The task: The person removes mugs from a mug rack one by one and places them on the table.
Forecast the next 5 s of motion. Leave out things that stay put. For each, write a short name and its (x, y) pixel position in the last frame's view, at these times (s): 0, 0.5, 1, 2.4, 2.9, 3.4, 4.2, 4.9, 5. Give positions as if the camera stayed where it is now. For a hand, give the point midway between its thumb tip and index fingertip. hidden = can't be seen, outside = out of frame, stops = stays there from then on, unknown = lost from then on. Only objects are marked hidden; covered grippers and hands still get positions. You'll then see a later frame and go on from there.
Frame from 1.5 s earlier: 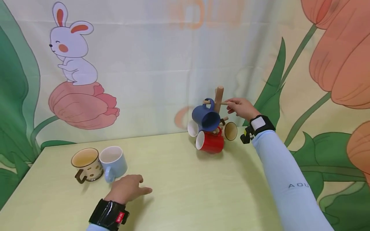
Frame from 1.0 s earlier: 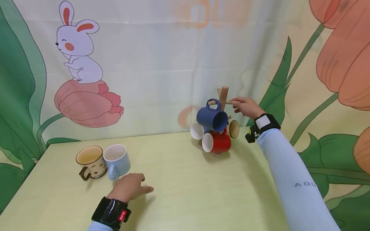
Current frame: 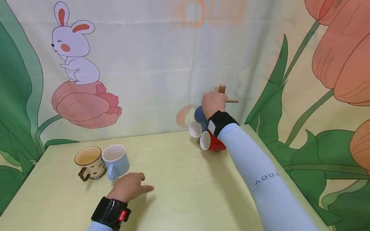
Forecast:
wooden mug rack: (222, 91) (223, 92) (222, 94) (225, 98) (225, 100) (229, 106) stops
dark blue mug: (200, 115) (200, 116) (203, 117) (219, 120) (223, 119) (223, 119) (227, 118) stops
light blue mug: (195, 129) (195, 129) (195, 131) (205, 137) (208, 139) stops
right hand: (202, 105) (202, 105) (204, 106) (214, 109) (218, 107) (220, 105) (223, 120) (221, 117) (221, 117)

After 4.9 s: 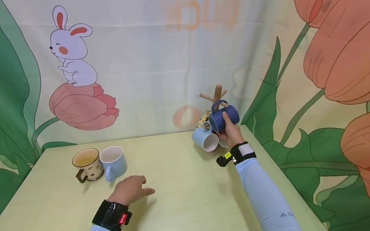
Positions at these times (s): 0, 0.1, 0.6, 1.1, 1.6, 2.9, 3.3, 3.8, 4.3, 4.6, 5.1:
dark blue mug: (224, 118) (224, 118) (227, 119) (232, 131) (221, 147) (176, 170) (174, 171) (174, 170) (164, 166) (155, 160) (139, 155)
left hand: (150, 180) (150, 180) (150, 181) (152, 181) (154, 181) (166, 177) (165, 178) (164, 176) (156, 171) (149, 167) (138, 160)
right hand: (217, 117) (217, 117) (221, 118) (226, 129) (216, 141) (176, 165) (174, 166) (174, 165) (179, 166) stops

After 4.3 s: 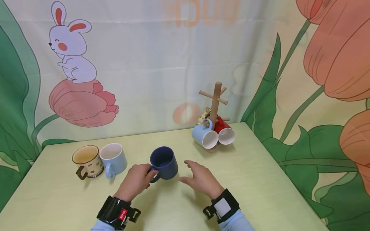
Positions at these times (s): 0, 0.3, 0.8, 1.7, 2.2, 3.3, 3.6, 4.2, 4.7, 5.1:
dark blue mug: (164, 163) (155, 158) (139, 152) (135, 153) stops
light blue mug: (205, 136) (205, 136) (205, 136) (205, 136) (205, 136) (205, 136) (205, 136) (205, 136) (195, 133) (195, 133)
left hand: (155, 168) (148, 164) (138, 158) (135, 157) (135, 166) (143, 175) (144, 173) (144, 178) stops
right hand: (178, 164) (179, 166) (179, 167) (180, 167) (181, 166) (195, 149) (197, 141) (196, 127) stops

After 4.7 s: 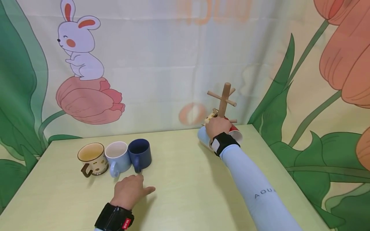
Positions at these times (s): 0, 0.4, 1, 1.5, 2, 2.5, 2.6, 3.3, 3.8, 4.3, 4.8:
light blue mug: (204, 135) (203, 135) (209, 139) (217, 141) (222, 142) (222, 142) (222, 142) (222, 142) (223, 142) (226, 140) (228, 140)
left hand: (149, 179) (148, 180) (152, 180) (155, 181) stops
right hand: (204, 126) (205, 127) (209, 131) (214, 135) (219, 135) (217, 132) (217, 132) (217, 132) (218, 130) (219, 126) (225, 124)

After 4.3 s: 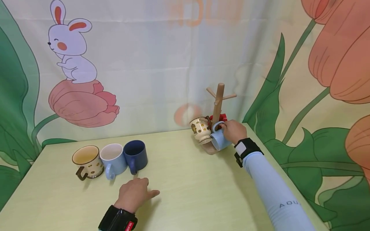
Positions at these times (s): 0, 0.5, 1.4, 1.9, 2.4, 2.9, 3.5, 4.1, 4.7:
light blue mug: (220, 139) (221, 139) (223, 138) (224, 138) (227, 139) (230, 144) (218, 153) (190, 165) (176, 173)
left hand: (152, 183) (153, 184) (152, 184) (151, 184) (153, 184) (154, 185) (157, 183) (163, 174) (169, 179)
right hand: (214, 126) (219, 124) (217, 136) (217, 135) (221, 135) (224, 140) (213, 148) (188, 158) (176, 168)

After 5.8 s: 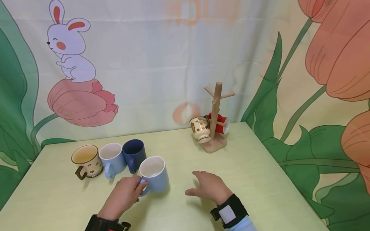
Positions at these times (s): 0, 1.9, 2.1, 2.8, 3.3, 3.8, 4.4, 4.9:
light blue mug: (154, 175) hidden (81, 190) stops
right hand: (185, 176) (186, 175) (186, 175) (188, 174) (191, 170) (198, 157) (214, 130) (212, 124)

